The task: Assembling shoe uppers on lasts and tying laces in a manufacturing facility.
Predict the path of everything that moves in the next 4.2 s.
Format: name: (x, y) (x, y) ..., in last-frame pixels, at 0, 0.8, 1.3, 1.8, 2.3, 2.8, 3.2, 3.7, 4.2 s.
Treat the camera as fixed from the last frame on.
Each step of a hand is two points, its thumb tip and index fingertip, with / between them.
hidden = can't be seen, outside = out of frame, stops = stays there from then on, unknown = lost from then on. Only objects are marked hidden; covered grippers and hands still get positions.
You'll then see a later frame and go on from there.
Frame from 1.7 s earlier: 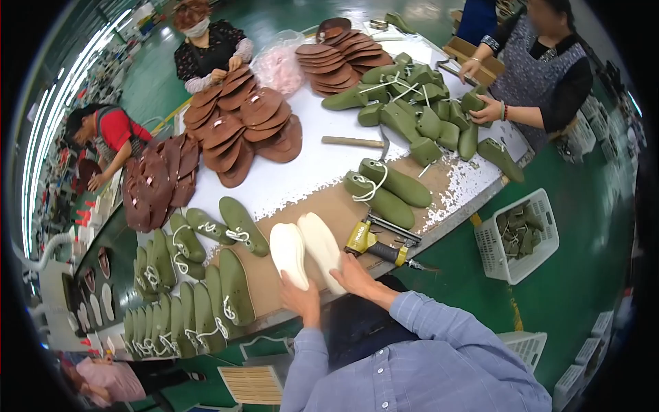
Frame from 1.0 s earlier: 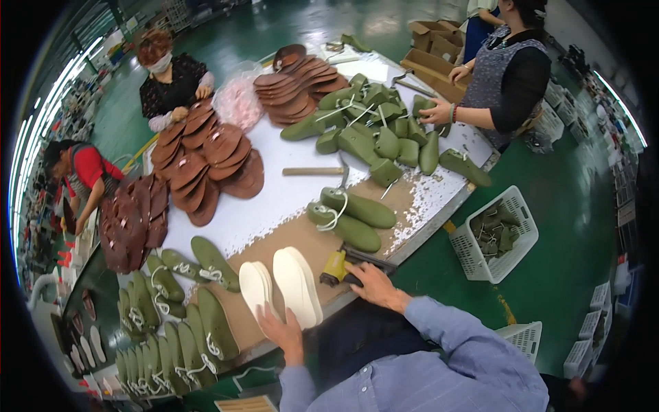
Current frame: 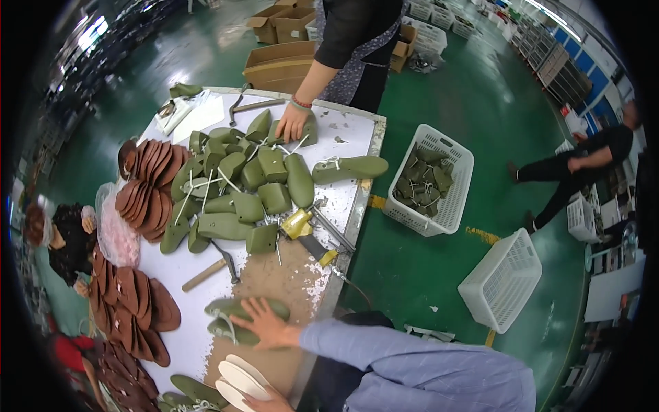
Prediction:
white insole stack: (250, 378) (246, 400) stops
tied pair of green shoe lasts: (245, 319) (228, 368) (223, 366) stops
green shoe last with white cord: hidden (275, 196) (262, 200) (230, 212) (265, 334) (269, 316) (266, 305) (269, 292) (272, 305)
left hand: (266, 386)/(242, 396) (246, 367)/(226, 367) (266, 372)/(256, 370) (265, 356)/(250, 355) (284, 327)/(254, 317) (269, 319)/(271, 319) (279, 325)/(262, 313) (286, 323)/(278, 313) (277, 325)/(280, 319)
right hand: (256, 349)/(231, 314) (316, 296)/(312, 280) (245, 188)/(253, 183) (217, 203)/(236, 211) (253, 309)/(265, 315) (278, 301)/(268, 282) (262, 300)/(265, 296) (274, 297)/(275, 300) (280, 321)/(281, 322)

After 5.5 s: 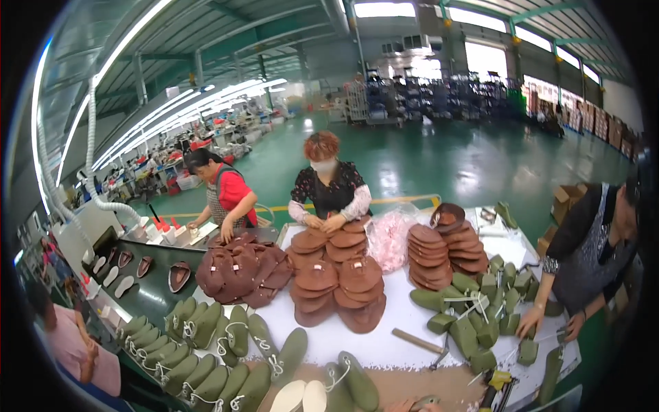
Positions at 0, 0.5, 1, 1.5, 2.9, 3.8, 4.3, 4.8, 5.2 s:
wooden-handled hammer: (422, 343) (422, 343) (422, 343) (422, 343) (422, 343) (422, 343) (411, 347) (463, 375) (474, 385)
green shoe last with white cord: (426, 404) (414, 403) (409, 407) stops
right hand: outside/(416, 409) (436, 405)/(438, 404) (426, 406)/(428, 402) (434, 405)/(439, 398) outside/(427, 406) (427, 387)/(424, 382) (421, 342)/(423, 347) (463, 389)/(464, 373) (472, 402)/(476, 387)

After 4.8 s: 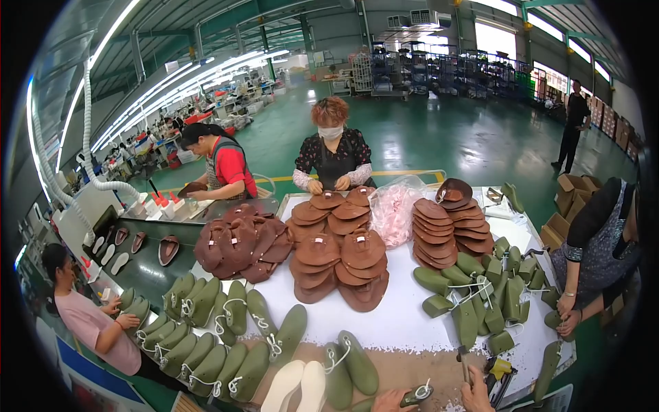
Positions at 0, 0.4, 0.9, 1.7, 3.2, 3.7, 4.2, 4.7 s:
wooden-handled hammer: (466, 371) (476, 383) (470, 385) (470, 398) (480, 404) (460, 402) (450, 406) (450, 406)
green shoe last with white cord: (410, 398) (411, 399) (411, 401) (410, 402) (410, 399) (409, 400) (384, 320) (381, 328)
green shoe last with white cord: (465, 321) (465, 321) (465, 321) (465, 321) (465, 321) (465, 321) (465, 321) (457, 333)
left hand: (413, 406)/(411, 389) (412, 407)/(411, 393) (412, 408)/(412, 394) (413, 408)/(411, 393) (409, 408)/(408, 392) (413, 403)/(410, 390) (381, 340)/(380, 319) (367, 394)/(361, 380)
right hand: (465, 385)/(467, 368) (473, 400)/(478, 384) (461, 406)/(468, 390) outside/(462, 404) outside/(476, 407) outside/(465, 407) (449, 333)/(455, 324) (458, 299)/(461, 300)

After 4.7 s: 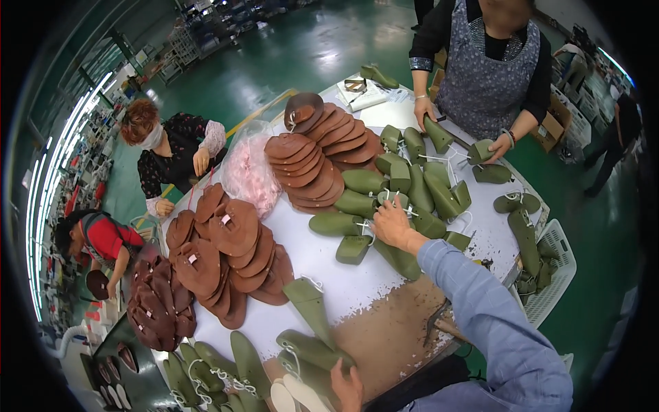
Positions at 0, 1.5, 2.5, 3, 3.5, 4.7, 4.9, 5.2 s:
green shoe last with white cord: (397, 255) (369, 331) (363, 321) (367, 346) (381, 346) (392, 355) (386, 349) (391, 352)
left hand: (355, 369)/(339, 360) (388, 364)/(354, 347) (389, 350)/(379, 330) (392, 363)/(381, 353) (430, 344)/(420, 329) (400, 353)/(384, 344) (395, 355)/(380, 346) (397, 358)/(383, 349)
right hand: (373, 225)/(378, 222) (368, 365)/(370, 365) (414, 336)/(406, 336) (416, 343)/(420, 360) (430, 338)/(416, 344) (429, 339)/(423, 331) (408, 342)/(408, 337) (404, 356)/(404, 352)

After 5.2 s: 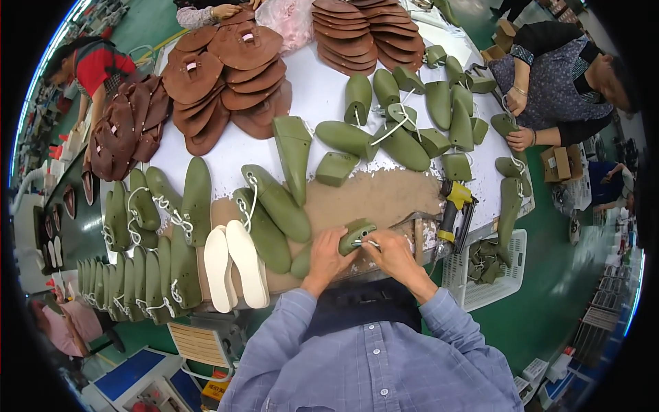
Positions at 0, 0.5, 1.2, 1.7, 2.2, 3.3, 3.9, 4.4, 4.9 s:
wooden-handled hammer: (418, 235) (418, 235) (420, 238) (406, 234) (498, 168) stops
green shoe last with white cord: (352, 238) (348, 241) (348, 233) (338, 235) (323, 226) hidden (323, 238) stops
green shoe last with white cord: (336, 169) (336, 169) (336, 169) (336, 169) (336, 169) (336, 169) (336, 174) (360, 195) (366, 208)
green shoe last with white cord: (403, 147) (403, 147) (403, 147) (403, 147) (411, 151) (399, 232) (414, 174) stops
green shoe last with white cord: hidden hidden hidden (401, 118) (401, 118) (389, 195) (433, 141) stops
left hand: (354, 250)/(345, 231) (353, 247)/(343, 231) (350, 244)/(336, 229) (343, 250)/(327, 234) (326, 242)/(306, 232) (356, 212)/(358, 191) (338, 188)/(334, 165) (377, 235)/(371, 200) (390, 224)/(391, 203)
right hand: (369, 244)/(369, 240) (356, 236)/(359, 223) (406, 259)/(408, 235) (403, 254)/(404, 235) (377, 154)/(380, 141) (410, 222)/(420, 231) (420, 175)/(430, 161) (370, 190)/(357, 198) (409, 236)/(407, 227)

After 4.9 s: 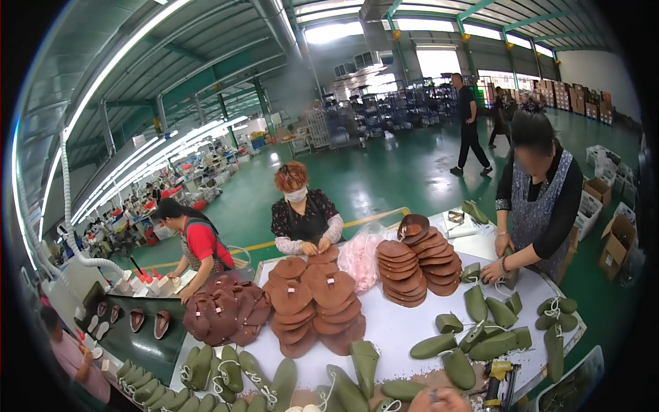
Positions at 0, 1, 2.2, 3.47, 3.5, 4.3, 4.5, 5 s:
wooden-handled hammer: (460, 349) (460, 349) (460, 349) (460, 349) (460, 349) (441, 363) (439, 372) (462, 390)
green shoe last with white cord: (414, 394) (422, 396) (420, 401) (416, 403) (417, 402) (422, 403) stops
left hand: (442, 406)/(443, 391) (430, 410)/(420, 397) outside/(413, 406) outside/(414, 408) outside/(413, 408) outside/(413, 409) outside/(415, 409) outside/(419, 405)
right hand: (440, 403)/(439, 398) (487, 359)/(486, 359) (431, 402)/(431, 398) (436, 404)/(435, 396) (439, 399)/(440, 389) (467, 392)/(470, 373) (473, 396)/(477, 378) outside/(471, 408)

